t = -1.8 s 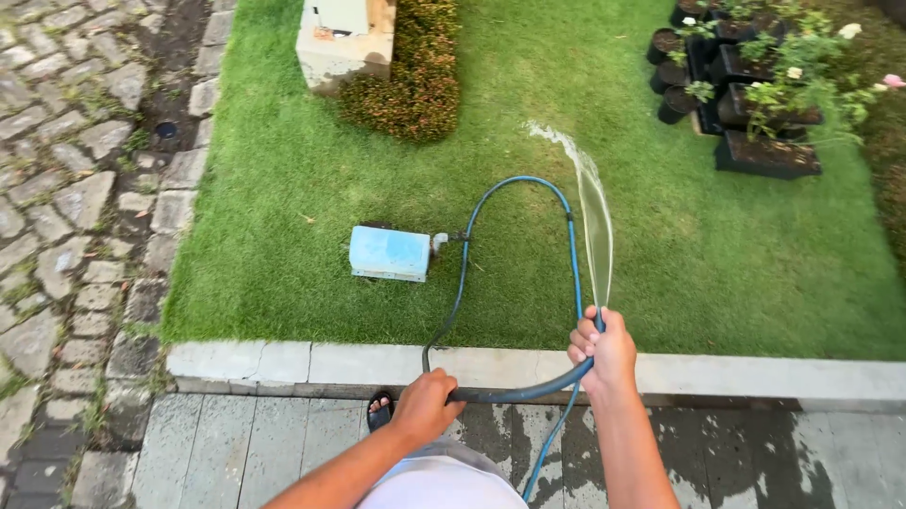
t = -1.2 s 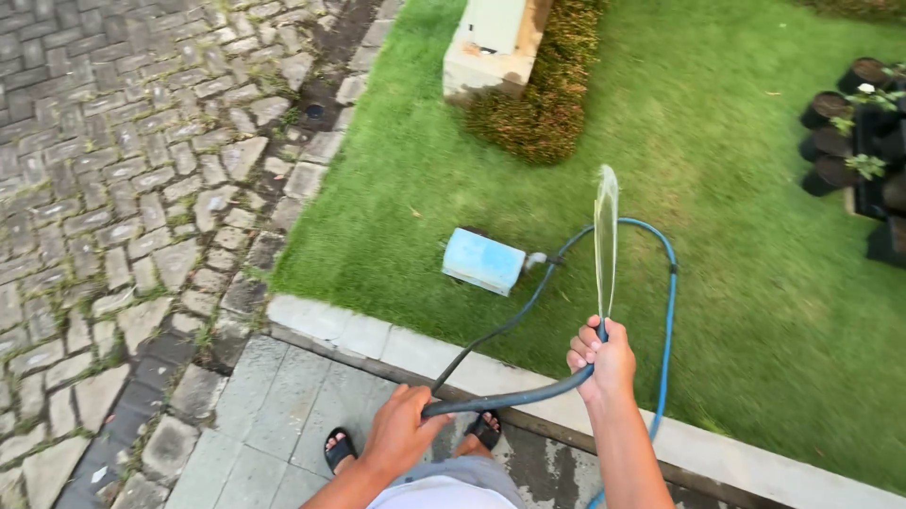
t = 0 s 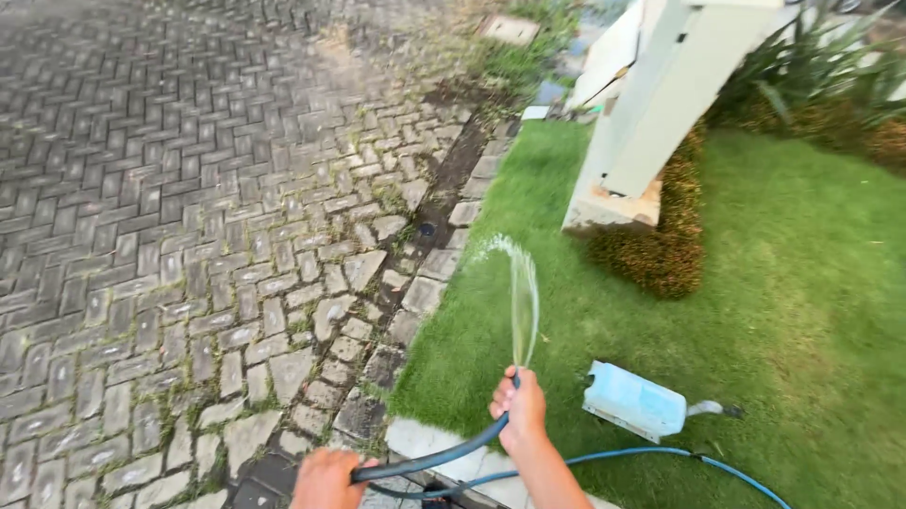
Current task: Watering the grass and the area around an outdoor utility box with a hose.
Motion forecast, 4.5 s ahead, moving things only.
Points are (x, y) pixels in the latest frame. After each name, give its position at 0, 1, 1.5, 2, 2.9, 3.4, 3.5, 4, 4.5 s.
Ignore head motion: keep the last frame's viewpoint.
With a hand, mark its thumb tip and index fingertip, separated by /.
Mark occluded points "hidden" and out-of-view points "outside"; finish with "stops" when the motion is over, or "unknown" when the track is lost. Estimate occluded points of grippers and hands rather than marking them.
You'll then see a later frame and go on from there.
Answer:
blue garden hose: (456, 452) (415, 325) (416, 253) (413, 182) (413, 99) (405, 93) (408, 91) (414, 72) (415, 80)
left hand: (373, 464)/(353, 474) (298, 376)/(296, 367) (266, 288)/(265, 287) (251, 205)/(247, 208) (373, 96)/(380, 96) (390, 98)/(401, 103) (394, 97)/(398, 105) (399, 82)/(395, 90) (404, 81)/(397, 88)
right hand: (520, 370)/(509, 375) (483, 263)/(471, 266) (475, 197)/(465, 199) (463, 144)/(454, 147) (452, 81)/(446, 80) (441, 79)/(434, 78) (443, 76)/(436, 75) (442, 54)/(444, 53) (457, 73)/(453, 76)

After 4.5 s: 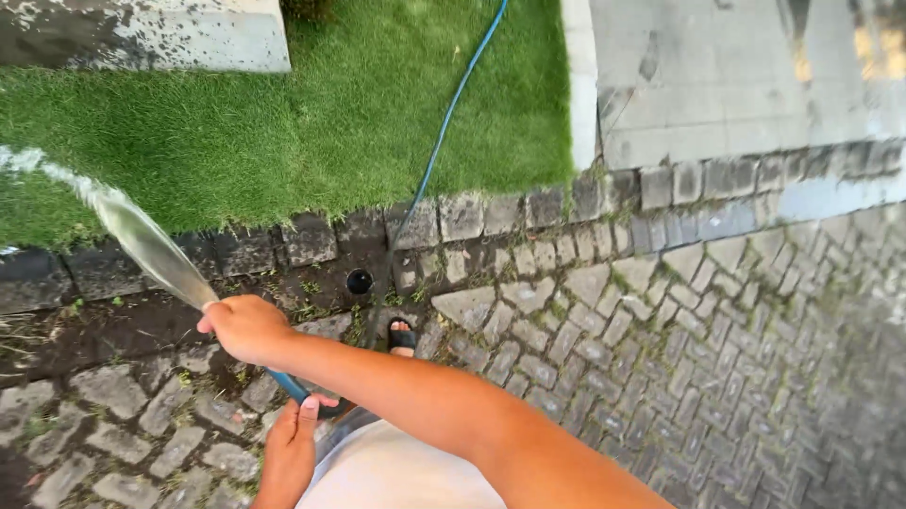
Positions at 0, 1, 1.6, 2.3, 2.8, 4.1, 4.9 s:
blue garden hose: (289, 385) (340, 385) (325, 347) (310, 328) (297, 315) (317, 322) (316, 323)
left hand: (312, 402)/(329, 406) (353, 386)/(355, 384) (340, 364)/(339, 370) (328, 349)/(335, 366) (317, 337)/(326, 353) (339, 340)/(350, 358) (337, 342)/(347, 360)
right hand: (210, 307)/(203, 329) (256, 309)/(251, 329) (249, 283)/(247, 301) (220, 259)/(225, 277) (203, 242)/(207, 263) (222, 274)/(229, 289) (229, 264)/(233, 280)

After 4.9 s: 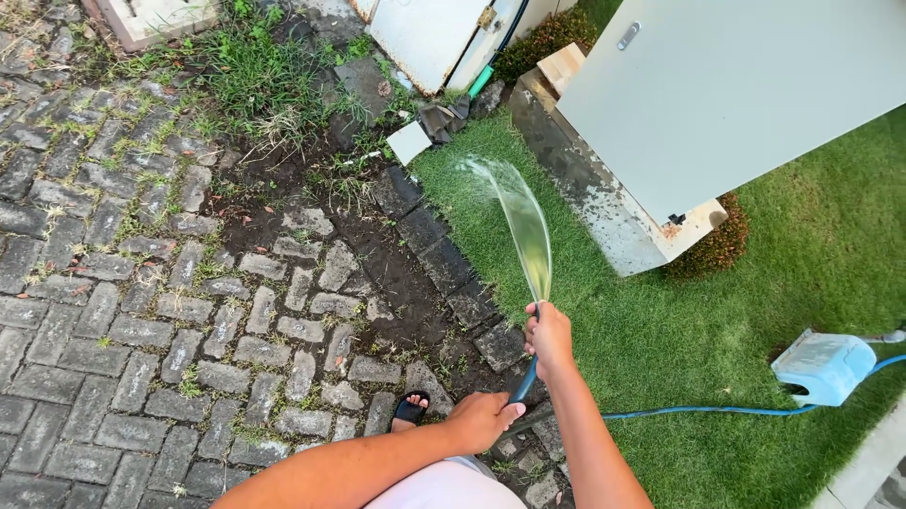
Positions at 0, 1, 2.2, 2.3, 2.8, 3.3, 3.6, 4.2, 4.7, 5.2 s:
right hand: (541, 305)/(529, 311) (561, 309)/(549, 313) (568, 320)/(554, 324) (569, 321)/(556, 325) (557, 323)/(543, 328) (535, 312)/(524, 320) (528, 313)/(518, 320) (522, 312)/(512, 320) (527, 316)/(516, 323) (549, 320)/(538, 326)

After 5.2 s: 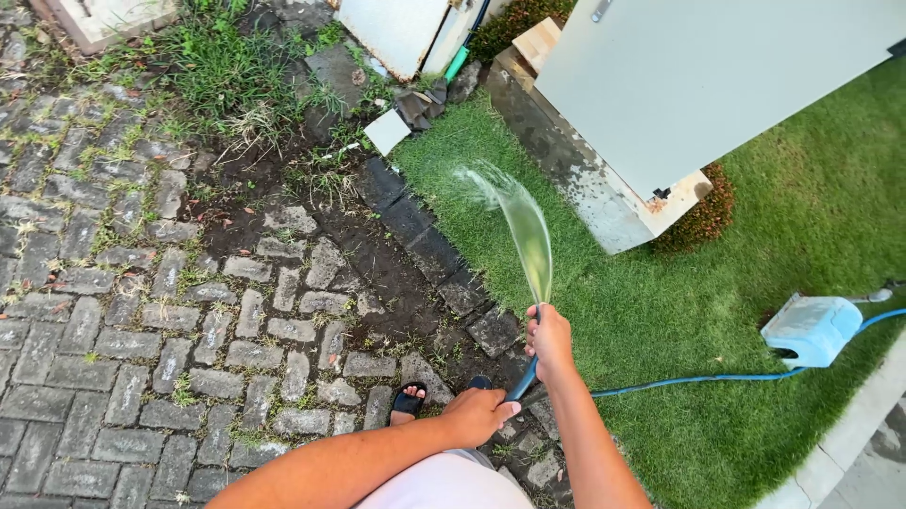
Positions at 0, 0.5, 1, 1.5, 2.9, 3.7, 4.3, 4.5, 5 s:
blue garden hose: (524, 382) (528, 387) (526, 389) (521, 393) (534, 424) (543, 421) (546, 408) (552, 409) (555, 439)
left hand: (516, 407)/(500, 419) (520, 410)/(500, 420) (517, 410)/(497, 422) (510, 414)/(489, 427) (531, 453)/(511, 463) (542, 447)/(519, 453) (528, 427)/(525, 426) (531, 428)/(523, 428) (549, 470)/(530, 471)
right hand: (541, 307)/(530, 313) (554, 314)/(541, 319) (556, 318)/(542, 323) (554, 326)/(539, 332) (545, 342)/(533, 350) (541, 338)/(532, 349) (550, 341)/(538, 351) (557, 345)/(545, 355) (569, 361)/(557, 367)

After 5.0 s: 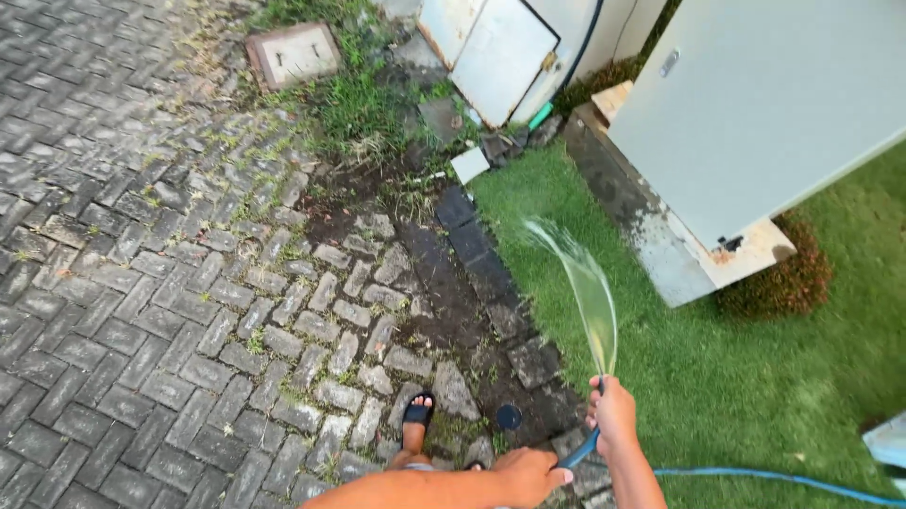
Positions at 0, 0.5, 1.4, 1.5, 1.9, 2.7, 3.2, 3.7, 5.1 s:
blue garden hose: (580, 452) (585, 459) (577, 461) (576, 459) (571, 446) (561, 416) (552, 436) (568, 465) outside
left hand: (569, 478)/(551, 480) (573, 484)/(550, 486) (565, 480)/(544, 484) (566, 480)/(543, 484) (565, 470)/(544, 479) (556, 439)/(536, 451) (546, 457)/(525, 461) (558, 484)/(534, 485) (619, 383)/(632, 384)
right hand: (606, 379)/(593, 384) (611, 386)/(598, 390) (616, 390)/(603, 394) (614, 388)/(601, 391) (592, 368)/(580, 374) (575, 336)/(563, 344) (573, 360)/(561, 367) (609, 395)/(595, 399) (619, 439)/(600, 438)

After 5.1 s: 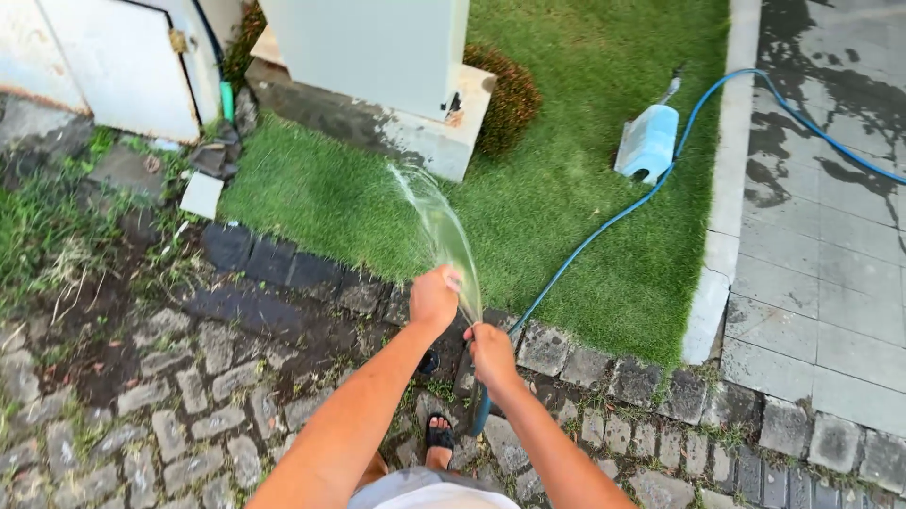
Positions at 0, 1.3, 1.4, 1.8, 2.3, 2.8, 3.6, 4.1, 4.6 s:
blue garden hose: (481, 413) (522, 405) (521, 407) (520, 407) (522, 407) (520, 405) (516, 407) (514, 411) (516, 423)
left hand: (448, 286)/(458, 278) (507, 430)/(503, 428) (505, 432)/(502, 430) (504, 433)/(496, 436) (504, 435)/(493, 443) (504, 431)/(492, 437) (503, 436)/(493, 440) (502, 442)/(491, 447) (511, 454)/(501, 461)
right hand: (478, 326)/(466, 338) (541, 327)/(528, 337) (542, 329)/(529, 338) (542, 331)/(530, 339) (541, 333)/(527, 342) (541, 329)/(528, 335) (526, 331)/(515, 339) (514, 333)/(505, 344) (503, 338)/(496, 352)

